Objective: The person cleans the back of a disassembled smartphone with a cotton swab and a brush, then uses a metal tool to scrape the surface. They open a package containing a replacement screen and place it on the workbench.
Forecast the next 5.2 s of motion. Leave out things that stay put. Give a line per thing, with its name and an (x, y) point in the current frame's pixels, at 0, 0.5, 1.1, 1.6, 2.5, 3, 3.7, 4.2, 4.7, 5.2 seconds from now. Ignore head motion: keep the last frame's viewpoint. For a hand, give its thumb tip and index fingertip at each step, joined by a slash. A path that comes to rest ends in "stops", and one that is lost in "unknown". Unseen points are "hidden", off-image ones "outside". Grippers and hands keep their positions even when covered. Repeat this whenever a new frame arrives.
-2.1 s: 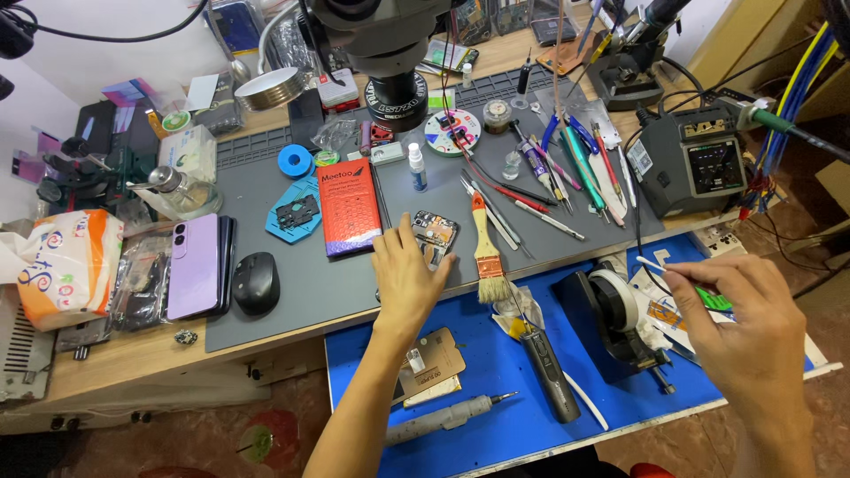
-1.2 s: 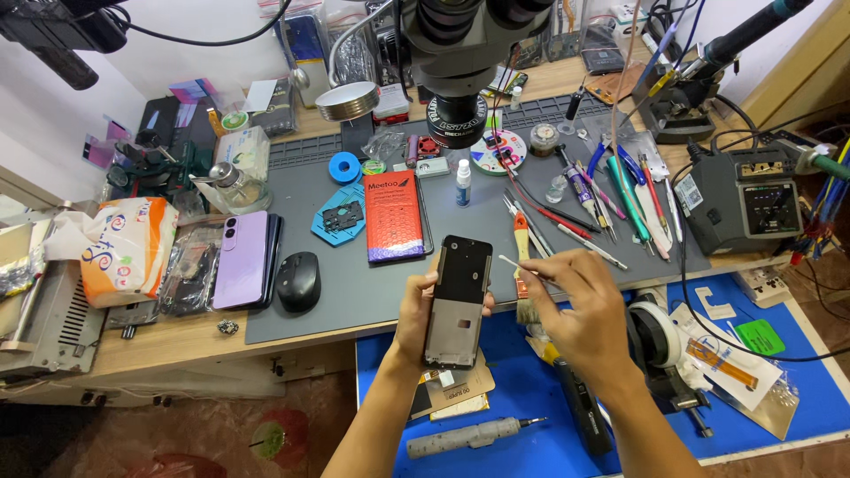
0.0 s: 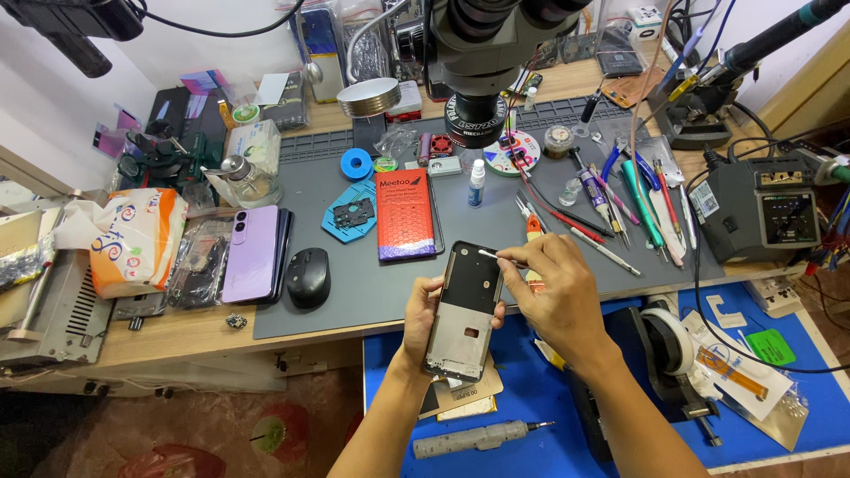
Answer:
disassembled smartphone frame: (464, 309) (465, 310) (469, 311) (469, 312) (460, 272) (460, 279) (469, 294) (474, 300) stops
white cotton swab: (498, 258) (498, 256) (501, 258) (499, 272) (574, 252) (493, 298) (474, 262) (479, 253) (490, 251) (474, 253)
left hand: (451, 277)/(488, 276) (448, 276)/(489, 280) (458, 282)/(480, 255) (446, 279)/(488, 267) (485, 294)/(437, 232) (461, 260)/(428, 237) (460, 282)/(446, 245) (467, 282)/(454, 244) stops
right hand: (504, 258)/(501, 255) (502, 258)/(501, 254) (503, 259)/(503, 260) (506, 270)/(504, 280) (576, 255)/(574, 254) (494, 303)/(483, 297) (477, 264)/(479, 262) (482, 254)/(482, 253) (491, 254)/(490, 252) (481, 254)/(478, 251)

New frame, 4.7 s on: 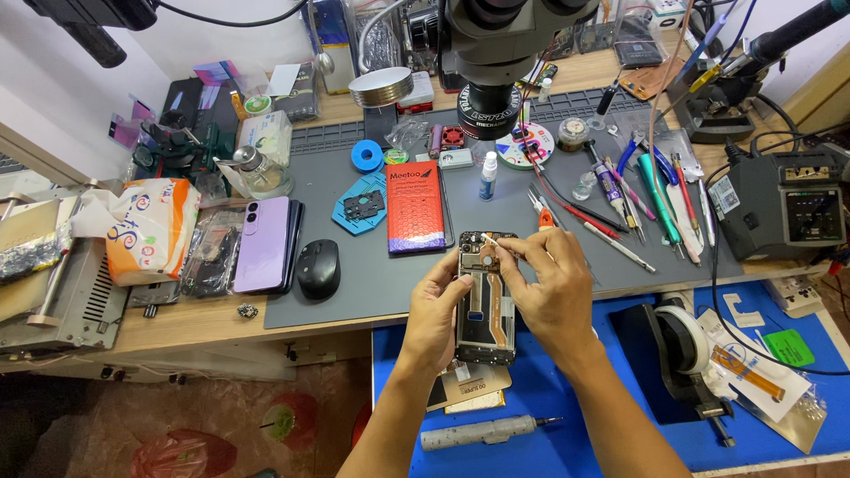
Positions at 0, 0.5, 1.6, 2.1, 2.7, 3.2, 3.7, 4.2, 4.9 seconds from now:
white cotton swab: (501, 246) (485, 247) (504, 243) (483, 257) (482, 257) (509, 249) (492, 256) (488, 257) (495, 247)
right hand: (502, 248)/(501, 246) (492, 248)/(489, 245) (508, 244)/(510, 243) (485, 257)/(485, 255) (484, 259)/(485, 256) (509, 249)/(511, 250) (484, 258)/(488, 253) (482, 259)/(484, 253) (491, 251)/(495, 245)

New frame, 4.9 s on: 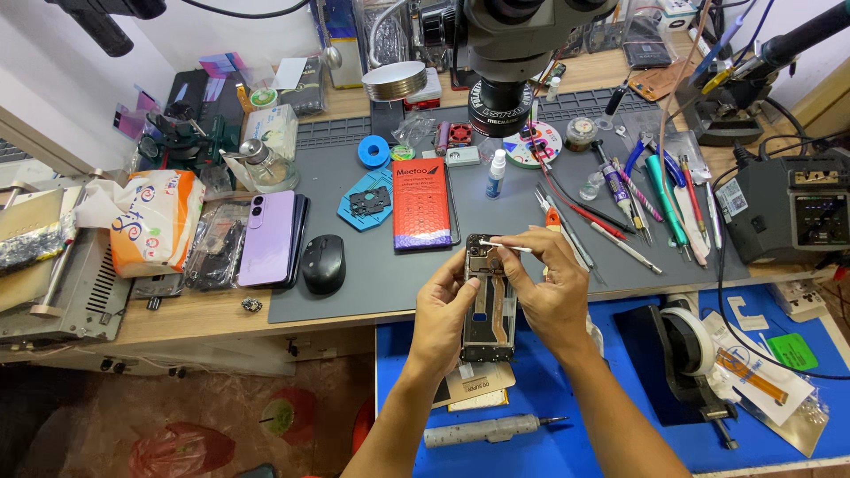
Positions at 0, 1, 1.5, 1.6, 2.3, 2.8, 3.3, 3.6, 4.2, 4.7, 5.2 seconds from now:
disassembled smartphone frame: (489, 297) (490, 299) (489, 298) (488, 298) (488, 296) (472, 279) (416, 273) (404, 275) (358, 285) (279, 314) (275, 317)
white cotton swab: (503, 246) (520, 242) (522, 239) (510, 234) (520, 251) (504, 285) (511, 258) (505, 258) (420, 220) (264, 140) (262, 140)
left hand: (486, 280)/(477, 241) (484, 281)/(475, 241) (483, 281)/(474, 242) (483, 280)/(475, 240) (477, 277)/(468, 241) (450, 267)/(443, 235) (391, 264)/(420, 239) (374, 263)/(407, 240) (320, 272)/(371, 241) (233, 310)/(284, 266) (229, 313)/(277, 270)
right hand: (499, 249)/(504, 243) (516, 244)/(518, 240) (524, 244)/(515, 233) (517, 246)/(511, 230) (524, 263)/(520, 242) (485, 303)/(489, 297) (518, 283)/(509, 268) (515, 272)/(514, 258) (419, 217)/(421, 217) (264, 136)/(272, 137) (277, 139)/(278, 143)

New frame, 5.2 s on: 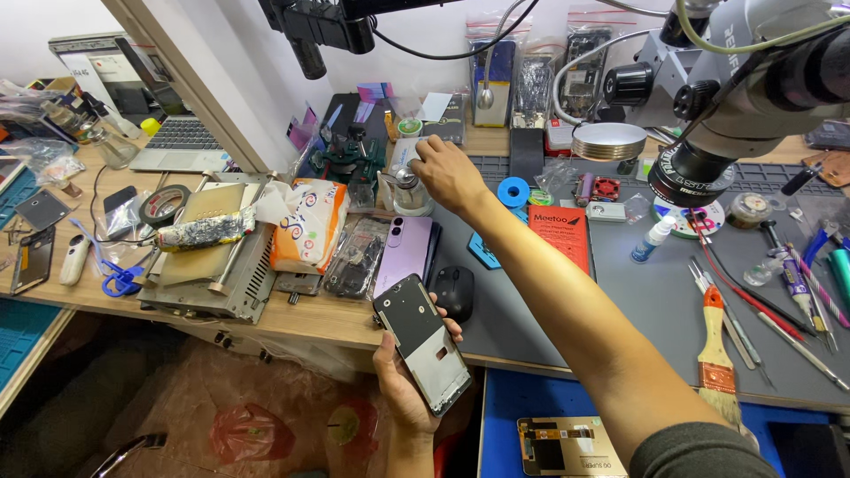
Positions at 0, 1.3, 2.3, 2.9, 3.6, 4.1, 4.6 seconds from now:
disassembled smartphone frame: (422, 345) (549, 356) (577, 364) (574, 363) (588, 327) (594, 310) (600, 312)
white cotton swab: (410, 167) (617, 310) (641, 335) (633, 341) (623, 327) stops
left hand: (386, 332)/(428, 299) (527, 309)/(580, 321) (559, 315)/(610, 339) (559, 316)/(604, 345) (589, 283)/(611, 303) (590, 266)/(616, 283) (606, 275)/(616, 277)
right hand: (424, 168)/(424, 172) (617, 314)/(618, 312) (648, 338)/(645, 335) (642, 346)/(641, 345) (632, 334)/(628, 329) (636, 337)/(631, 331) (625, 325)/(625, 317)

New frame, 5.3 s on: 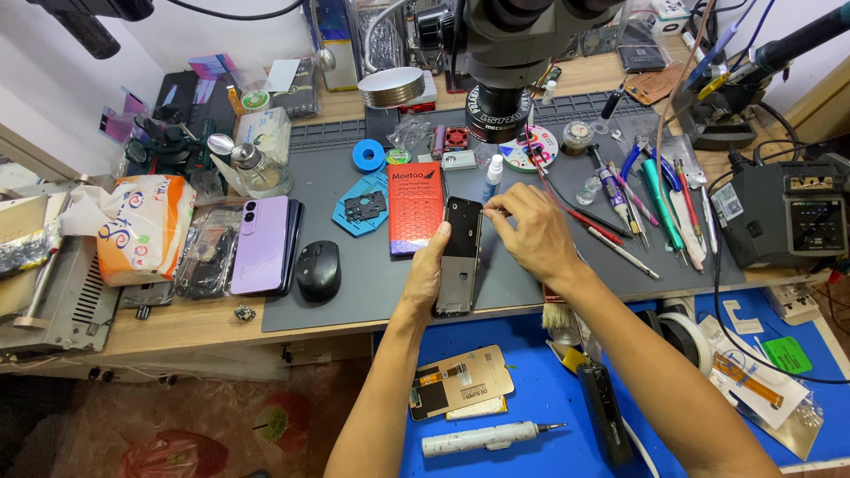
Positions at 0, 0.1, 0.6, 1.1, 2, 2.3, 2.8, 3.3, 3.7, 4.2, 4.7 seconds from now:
white cotton swab: (489, 212) (488, 216) (479, 276) (482, 221) (477, 298) (478, 319) (471, 321) (472, 321) (461, 324) (460, 325) (486, 312)
left hand: (454, 227)/(470, 228) (453, 223)/(473, 228) (453, 224)/(472, 233) (450, 225)/(470, 234) (446, 227)/(467, 238) (442, 228)/(463, 233) (440, 231)/(463, 231) (435, 237)/(463, 238) (431, 238)/(465, 240) (424, 241)/(456, 238) (419, 237)/(457, 227)
right hand: (488, 211)/(491, 211) (486, 216)/(487, 216) (481, 275)/(479, 274) (486, 219)/(485, 220) (479, 296)/(481, 298) (479, 318)/(480, 321) (470, 323)/(470, 323) (473, 324)/(471, 324) (464, 329)/(459, 329) (461, 330)/(458, 330) (486, 316)/(482, 311)

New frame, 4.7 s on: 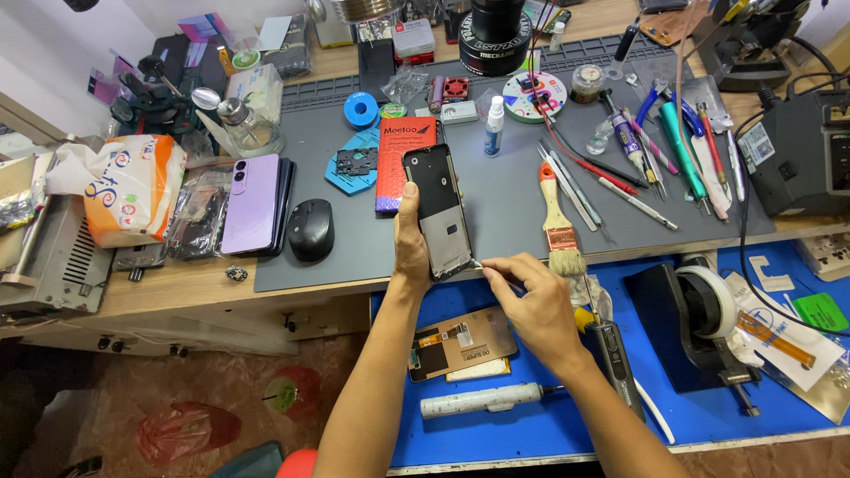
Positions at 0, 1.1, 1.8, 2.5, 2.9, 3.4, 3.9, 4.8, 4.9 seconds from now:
disassembled smartphone frame: (438, 211) (435, 214) (437, 213) (430, 211) (435, 217) (455, 221) (470, 238) stops
white cotton swab: (483, 266) (454, 278) (458, 277) (442, 282) (440, 275) (446, 259) (488, 241) (448, 208) (449, 200)
left hand: (410, 185)/(452, 176) (413, 189)/(450, 188) (417, 195)/(450, 196) (404, 203)/(427, 196) (395, 203)/(448, 182) (417, 214)/(479, 199) (440, 200)/(499, 201) (440, 199)/(477, 208) (441, 200)/(478, 205)
right hand: (484, 270)/(479, 265) (458, 282)/(453, 281) (465, 280)/(458, 279) (437, 289)/(434, 289) (440, 289)/(435, 282) (450, 272)/(440, 264) (496, 243)/(486, 239) (452, 205)/(451, 206) (451, 199)/(452, 201)

